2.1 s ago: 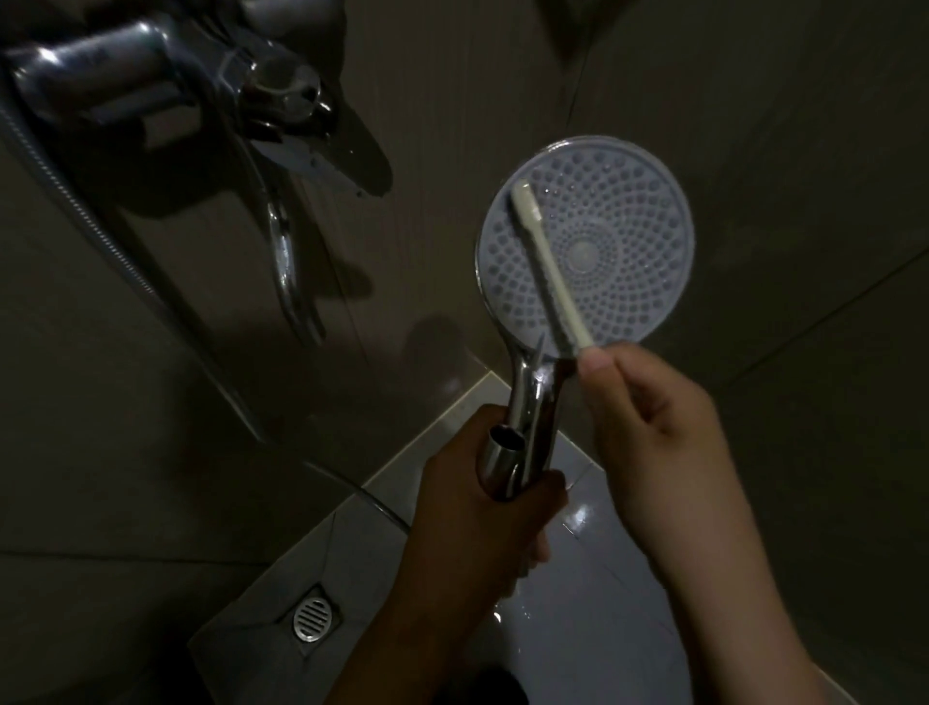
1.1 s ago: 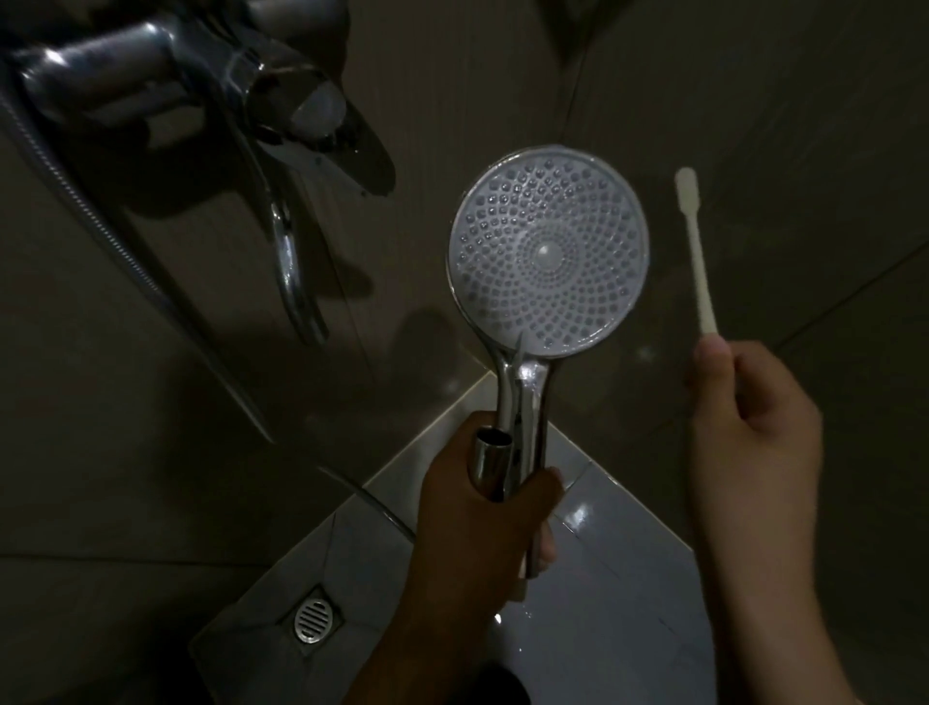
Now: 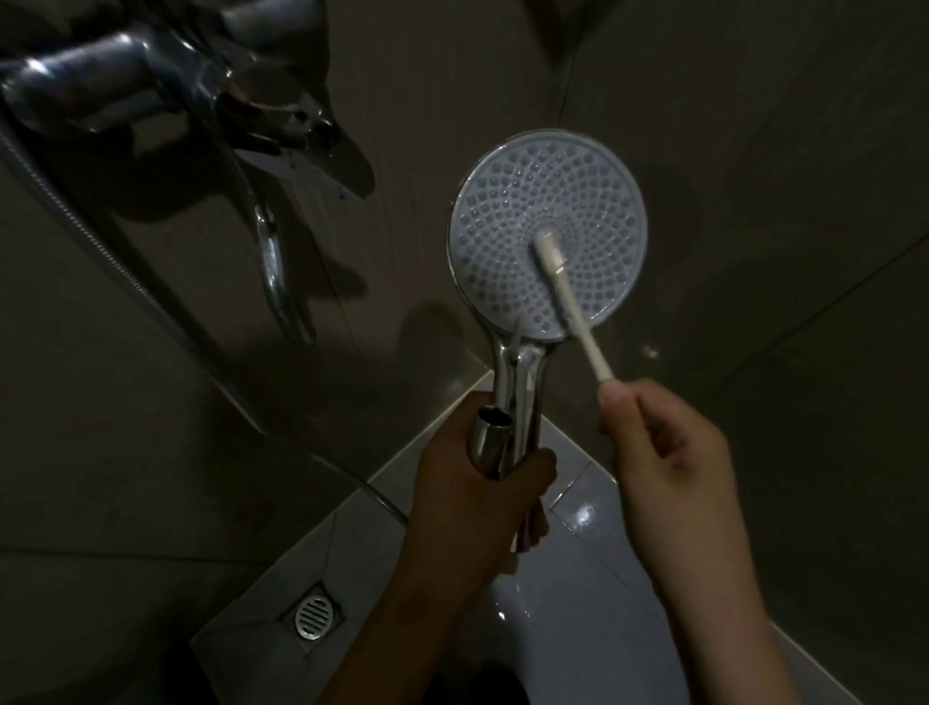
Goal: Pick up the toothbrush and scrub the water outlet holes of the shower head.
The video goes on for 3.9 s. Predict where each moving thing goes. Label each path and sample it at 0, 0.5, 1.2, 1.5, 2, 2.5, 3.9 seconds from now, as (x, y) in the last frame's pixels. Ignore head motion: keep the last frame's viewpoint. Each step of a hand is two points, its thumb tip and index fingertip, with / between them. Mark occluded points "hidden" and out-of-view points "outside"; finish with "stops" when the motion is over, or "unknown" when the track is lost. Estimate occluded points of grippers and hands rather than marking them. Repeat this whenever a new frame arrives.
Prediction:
round chrome shower head: (544, 243) (560, 257) (587, 266) (567, 251) (569, 258) (542, 245) (512, 345)
white toothbrush: (578, 320) (619, 239) (677, 270) (536, 352) (679, 298) (648, 342) (544, 537)
metal shower hose with chrome connector: (489, 438) (499, 447) (511, 452) (504, 441) (497, 446) (478, 432) (451, 422)
left hand: (551, 447)/(529, 444) (555, 456)/(536, 450) (569, 465)/(558, 451) (560, 453)/(549, 456) (557, 453)/(538, 466) (541, 443)/(526, 455) (530, 445)/(525, 457)
right hand: (608, 383)/(594, 436) (646, 298)/(638, 365) (690, 336)/(650, 381) (575, 400)/(560, 456) (691, 366)/(662, 416) (676, 400)/(662, 457) (603, 584)/(580, 590)

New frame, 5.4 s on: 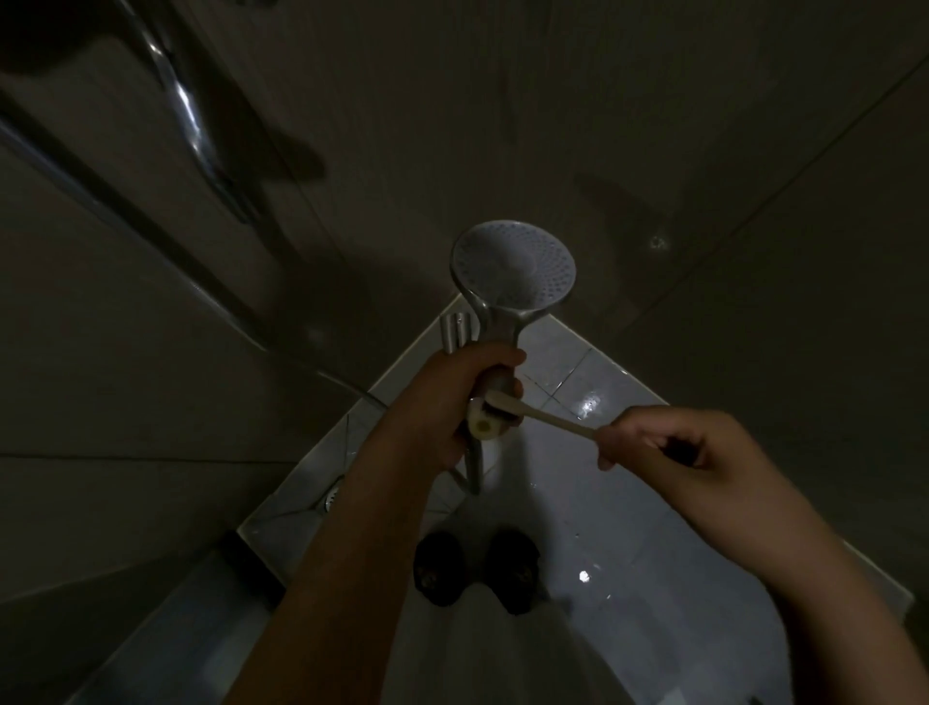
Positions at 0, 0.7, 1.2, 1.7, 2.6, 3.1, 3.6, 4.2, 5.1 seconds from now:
round chrome shower head: (512, 269) (495, 253) (444, 225) (468, 283) (484, 297) (459, 305) (441, 314) (441, 315) (480, 127)
white toothbrush: (555, 420) (548, 387) (519, 395) (525, 385) (549, 379) (550, 373) (545, 369) (550, 361) (691, 255)
metal shower hose with chrome connector: (456, 331) (448, 324) (399, 317) (414, 333) (432, 335) (415, 338) (406, 343) (411, 343) (433, 230)
left hand: (524, 356)/(519, 365) (515, 317)/(538, 326) (472, 289)/(504, 293) (477, 307)/(482, 309) (491, 301)/(515, 303) (469, 297)/(492, 301) (463, 311)/(482, 316) (465, 304)/(489, 313) (565, 200)/(585, 224)
right hand: (602, 432)/(595, 478) (588, 399)/(576, 441) (579, 414)/(562, 455) (577, 408)/(552, 419) (590, 399)/(569, 409) (613, 393)/(595, 394) (597, 394)/(564, 400) (599, 397)/(569, 414) (766, 347)/(697, 421)

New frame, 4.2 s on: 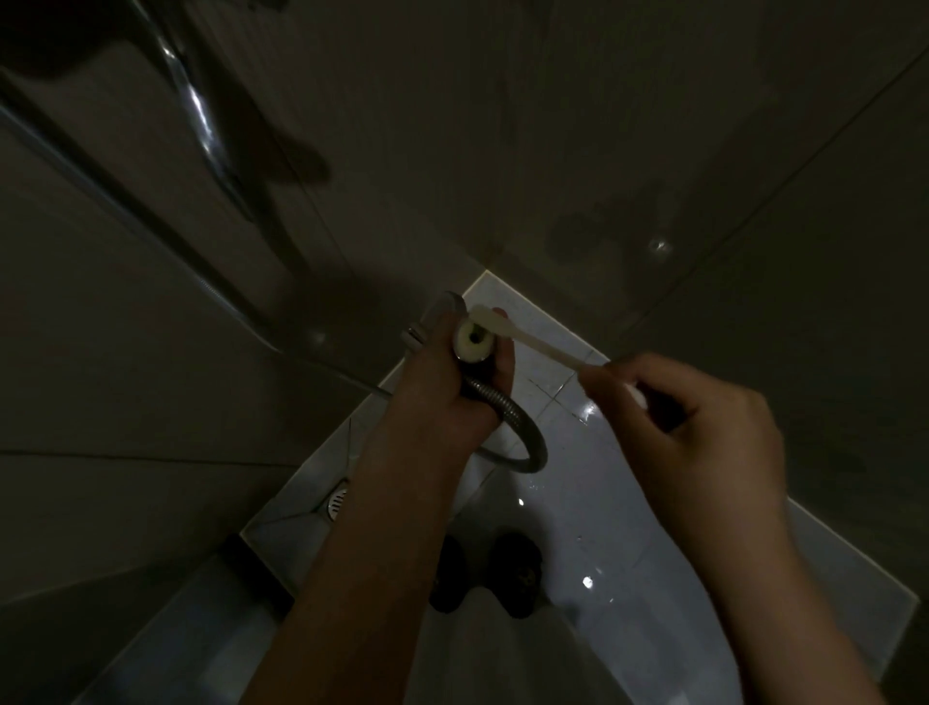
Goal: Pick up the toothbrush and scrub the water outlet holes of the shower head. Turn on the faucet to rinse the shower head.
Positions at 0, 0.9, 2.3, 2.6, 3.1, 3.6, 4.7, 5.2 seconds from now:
round chrome shower head: (444, 311) (483, 123) hidden hidden hidden hidden outside (382, 32)
white toothbrush: (552, 350) (685, 238) hidden hidden hidden hidden hidden (441, 171)
metal shower hose with chrome connector: (415, 339) (438, 221) hidden hidden hidden hidden (432, 113) (357, 200)
left hand: (468, 300)/(492, 309) (564, 192)/(584, 215) unknown
right hand: (599, 384)/(571, 402) (756, 321)/(692, 397) unknown

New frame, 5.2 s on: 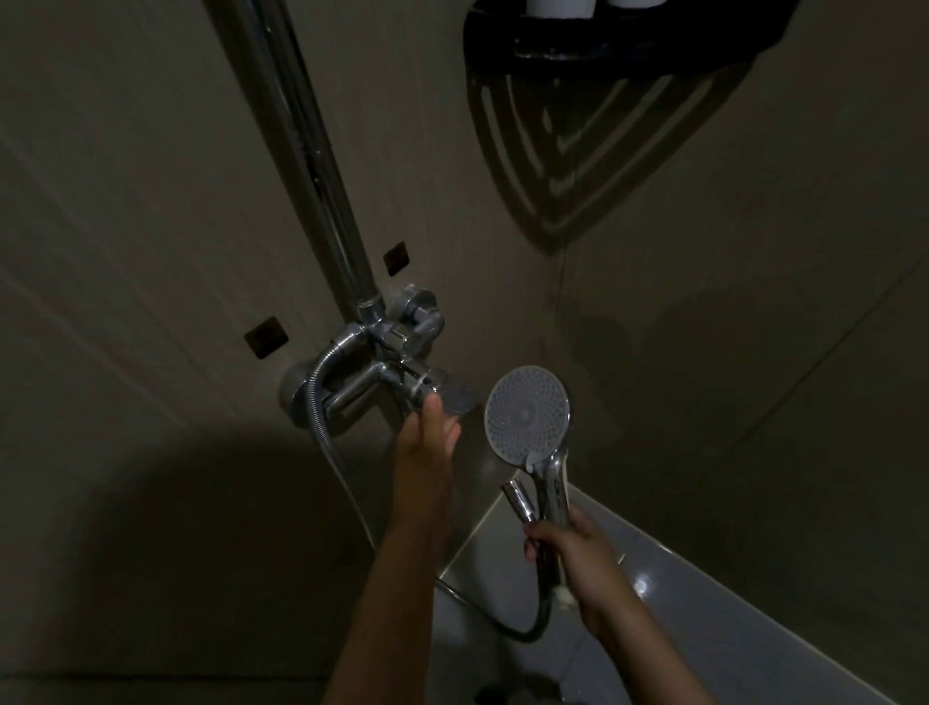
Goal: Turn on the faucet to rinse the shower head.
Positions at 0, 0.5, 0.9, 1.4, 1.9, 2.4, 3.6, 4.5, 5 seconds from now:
round chrome shower head: (527, 416) (520, 421) (520, 423) (520, 425) (508, 441) (485, 460) (467, 484) (427, 511) (450, 536)
white toothbrush: (565, 484) (560, 490) (560, 491) (559, 486) hidden hidden (506, 545) (472, 569) (501, 601)
metal shower hose with chrome connector: (518, 500) (514, 505) (513, 508) (512, 506) (503, 518) (481, 527) (469, 541) (442, 576) (465, 604)
left hand: (433, 398)/(448, 396) (431, 394)/(442, 396) (429, 393)/(435, 396) (427, 393)/(435, 400) (429, 413)/(452, 421) (499, 543)/(505, 558) (495, 546)/(507, 558) (470, 574)/(481, 588) (495, 606)/(508, 622)
right hand: (529, 529)/(529, 525) (526, 532)/(527, 529) (524, 533)/(525, 525) (524, 530)/(525, 523) (513, 544)/(513, 538) (483, 555)/(477, 548) (490, 562)/(488, 576) (462, 592)/(449, 610) (490, 624)/(479, 643)

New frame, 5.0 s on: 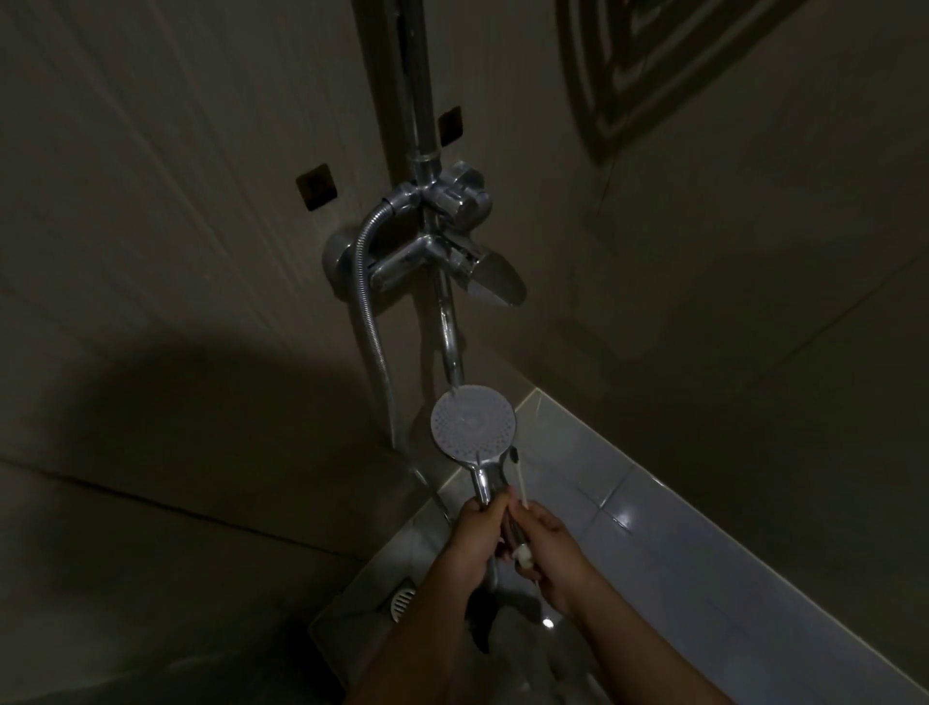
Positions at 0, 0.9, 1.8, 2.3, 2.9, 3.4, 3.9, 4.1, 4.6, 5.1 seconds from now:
round chrome shower head: (473, 424) (448, 391) (473, 417) (449, 409) (459, 399) (458, 398) (452, 398) (454, 393) (456, 397) (461, 389)
white toothbrush: (520, 481) (497, 446) (526, 470) (508, 433) (487, 409) (488, 382) (481, 398) (504, 379) (455, 422) (504, 398)
metal shower hose with chrome connector: (482, 487) (455, 458) (484, 475) (458, 463) (440, 458) (436, 458) (432, 457) (435, 453) (439, 455) (439, 447)
left hand: (510, 490)/(521, 505) (487, 458)/(497, 472) (523, 481)/(533, 495) (496, 472)/(506, 487) (481, 479)/(480, 489) (478, 479)/(471, 484) (473, 478)/(467, 486) (475, 473)/(469, 482) (476, 474)/(474, 482) (481, 466)/(479, 476)
right hand: (508, 500)/(497, 514) (487, 462)/(471, 477) (518, 486)/(512, 503) (510, 452)/(515, 465) (504, 428)/(496, 433) (508, 403)/(499, 401) (502, 410)/(490, 413) (527, 401)/(520, 400) (484, 440)/(477, 442) (529, 421)/(525, 424)

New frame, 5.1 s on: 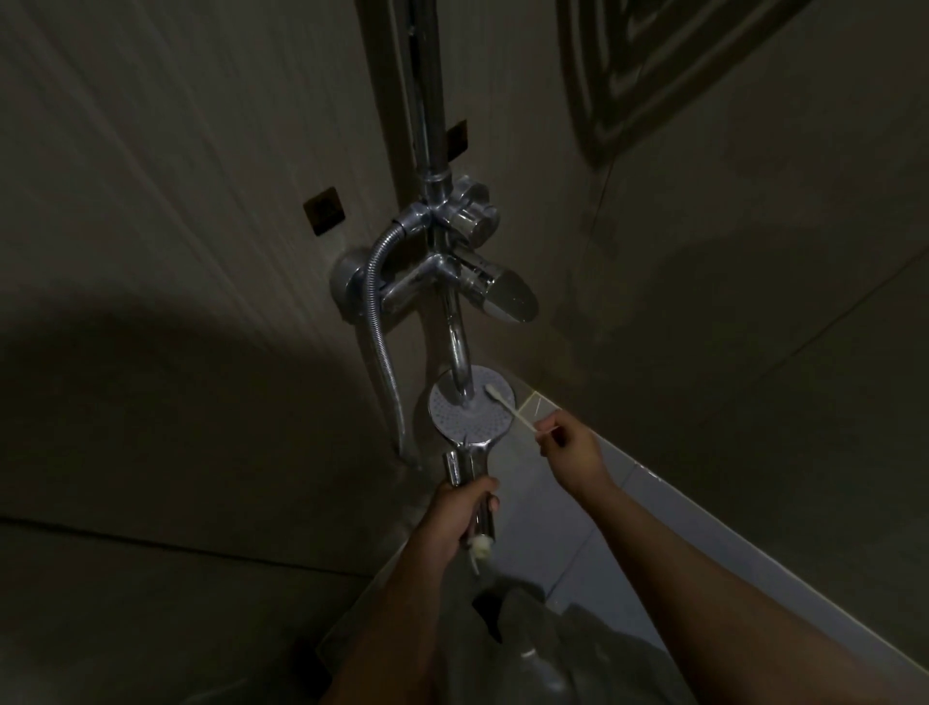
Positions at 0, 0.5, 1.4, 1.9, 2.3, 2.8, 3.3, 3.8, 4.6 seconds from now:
round chrome shower head: (472, 406) (466, 408) (465, 414) (462, 416) (474, 422) (466, 438) (468, 401) (487, 419) (491, 420)
white toothbrush: (515, 413) (516, 426) (531, 425) (471, 442) (570, 424) (574, 455) (581, 456) (570, 447) (592, 383)
metal shower hose with chrome connector: (453, 467) (450, 468) (448, 475) (446, 477) (454, 484) (447, 503) (453, 463) (463, 482) (471, 482)
left hand: (497, 484)/(496, 496) (493, 485)/(492, 495) (495, 491)/(494, 502) (492, 495)/(492, 505) (495, 501)/(493, 514) (493, 520)/(492, 538) (498, 475)/(495, 488) (505, 500)/(501, 510) (516, 496)/(512, 509)
right hand: (542, 435)/(538, 439) (543, 443)/(544, 452) (560, 444)/(554, 450) (507, 457)/(503, 464) (582, 451)/(580, 455) (582, 483)/(581, 486) (591, 485)/(589, 489) (579, 475)/(577, 477) (593, 416)/(584, 426)

